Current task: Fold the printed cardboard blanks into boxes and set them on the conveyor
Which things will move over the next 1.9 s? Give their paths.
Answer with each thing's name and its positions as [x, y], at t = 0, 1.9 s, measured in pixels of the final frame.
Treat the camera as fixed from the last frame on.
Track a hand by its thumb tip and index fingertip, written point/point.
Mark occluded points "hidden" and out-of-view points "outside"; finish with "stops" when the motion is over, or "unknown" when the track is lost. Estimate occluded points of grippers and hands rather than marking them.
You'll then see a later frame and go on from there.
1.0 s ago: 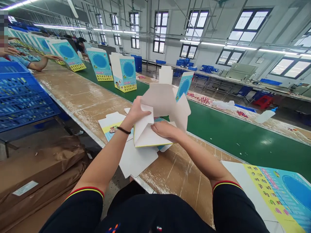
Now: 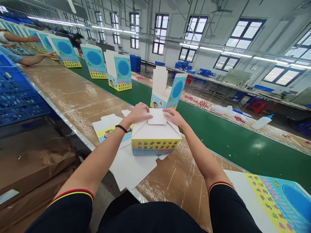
blue and yellow printed cardboard box: [155, 131] [222, 125]
blue and yellow printed cardboard box: [125, 152] [139, 142]
left hand: [150, 116]/[148, 113] [141, 151]/[142, 143]
right hand: [162, 115]/[160, 112] [199, 116]/[201, 113]

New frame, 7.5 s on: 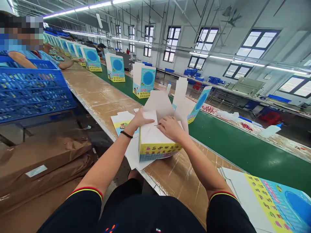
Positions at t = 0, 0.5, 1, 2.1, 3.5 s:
blue and yellow printed cardboard box: [159, 131] [160, 131] [160, 137] [157, 139] [224, 130]
blue and yellow printed cardboard box: [127, 133] [127, 133] [127, 133] [127, 133] [147, 150]
left hand: [155, 121]/[148, 109] [151, 120]/[146, 109] [153, 124]/[153, 121] [129, 116]/[128, 106] [125, 142]/[116, 137]
right hand: [157, 126]/[157, 127] [172, 112]/[175, 106] [164, 123]/[164, 115] [187, 124]/[185, 122] [164, 129]/[167, 130]

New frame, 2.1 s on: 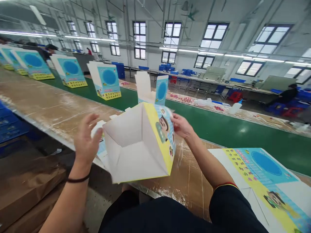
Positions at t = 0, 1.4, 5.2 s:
blue and yellow printed cardboard box: [141, 142] [162, 100] [162, 100]
blue and yellow printed cardboard box: [101, 148] [136, 155] [142, 132]
left hand: [102, 126]/[99, 115] [108, 154]/[97, 152] unknown
right hand: [167, 119]/[166, 118] [150, 129]/[153, 129] [142, 125]/[149, 128]

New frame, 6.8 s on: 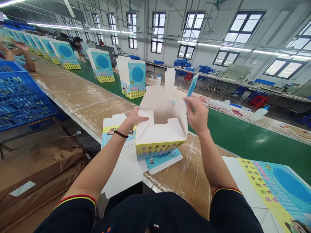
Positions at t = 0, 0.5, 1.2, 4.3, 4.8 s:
blue and yellow printed cardboard box: [160, 128] [159, 132] [159, 134] [203, 117] [203, 117]
blue and yellow printed cardboard box: [134, 155] [134, 155] [134, 155] [136, 115] [142, 115]
right hand: [184, 104]/[178, 100] [166, 117]/[164, 108] [161, 123]/[161, 109] [164, 131]/[162, 122] [167, 136]/[175, 117]

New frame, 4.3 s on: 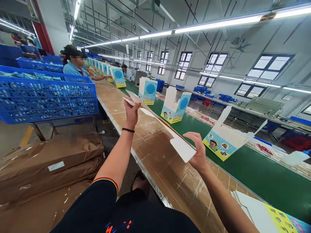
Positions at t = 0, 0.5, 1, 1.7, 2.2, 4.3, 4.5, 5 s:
blue and yellow printed cardboard box: [160, 126] [167, 127] [167, 136] [173, 133] [180, 144] [184, 155] [183, 144] [189, 148]
left hand: [140, 103]/[133, 96] [143, 111]/[137, 100] [137, 98]/[130, 91] [153, 113]/[141, 88] [149, 124]/[151, 92] [151, 111]/[159, 116] [148, 120]/[161, 116] [161, 119]/[154, 125]
right hand: [182, 146]/[182, 137] [183, 152]/[194, 136] [186, 165]/[195, 137] [197, 136]/[200, 147] [218, 128]/[221, 140] [207, 126]/[205, 128] [202, 125]/[202, 127] [219, 145]/[214, 137]

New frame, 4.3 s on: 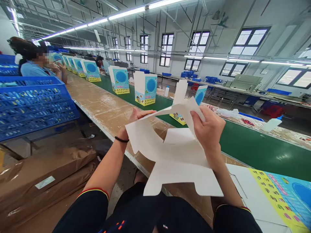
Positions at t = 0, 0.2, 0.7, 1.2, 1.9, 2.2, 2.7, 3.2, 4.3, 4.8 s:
blue and yellow printed cardboard box: [173, 146] [170, 134] [176, 137] [175, 115] [166, 130] [165, 127] [168, 127] [163, 124] [161, 134] [160, 136]
left hand: [134, 105]/[146, 109] [133, 115]/[148, 109] [148, 111]/[142, 119] [165, 87]/[159, 93] unknown
right hand: [194, 111]/[192, 113] [190, 111]/[190, 112] [208, 127]/[203, 120] unknown

